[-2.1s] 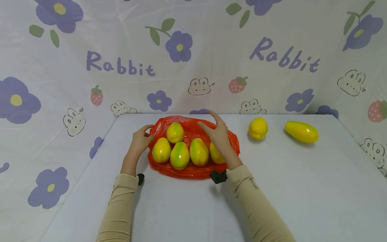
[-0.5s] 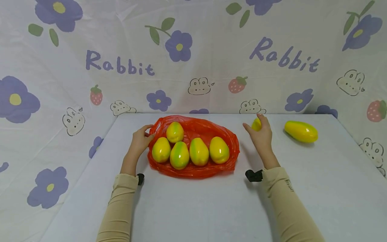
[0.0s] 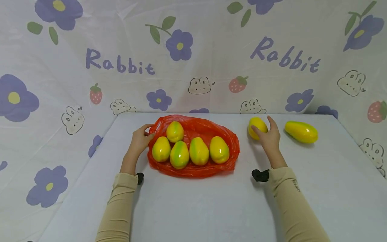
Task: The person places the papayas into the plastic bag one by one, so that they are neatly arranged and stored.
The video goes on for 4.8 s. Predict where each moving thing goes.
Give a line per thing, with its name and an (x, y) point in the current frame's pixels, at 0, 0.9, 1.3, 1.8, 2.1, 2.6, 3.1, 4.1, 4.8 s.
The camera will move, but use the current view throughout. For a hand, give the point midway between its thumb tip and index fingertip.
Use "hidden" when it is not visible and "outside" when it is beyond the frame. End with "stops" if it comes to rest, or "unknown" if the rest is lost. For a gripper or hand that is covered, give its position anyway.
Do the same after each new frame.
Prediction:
yellow papaya: (258, 128) (259, 128) (259, 126) (256, 123) (251, 121) (240, 118) (230, 117) (209, 119) (198, 123)
right hand: (258, 121) (258, 126) (258, 125) (255, 122) (250, 120) (241, 117) (231, 116) (212, 118) (202, 121)

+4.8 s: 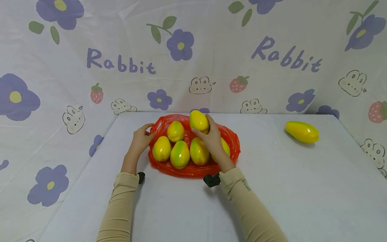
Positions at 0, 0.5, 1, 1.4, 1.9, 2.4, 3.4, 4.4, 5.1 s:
yellow papaya: (199, 122) (194, 126) (193, 126) (192, 129) stops
right hand: (203, 121) (198, 123) (196, 123) (197, 123) (197, 125) (197, 124) (217, 115) (247, 118) (276, 119)

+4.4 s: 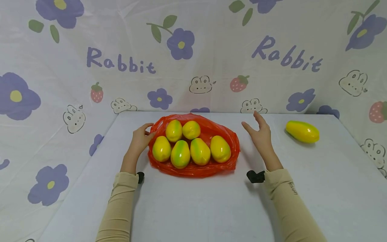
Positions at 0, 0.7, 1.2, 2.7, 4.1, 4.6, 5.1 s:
yellow papaya with green stripe: (302, 132) (302, 132) (302, 132) (300, 132) (250, 120) (230, 121) (218, 125)
right hand: (247, 117) (276, 119) (303, 123) (298, 128) (250, 118) (233, 119) (222, 122)

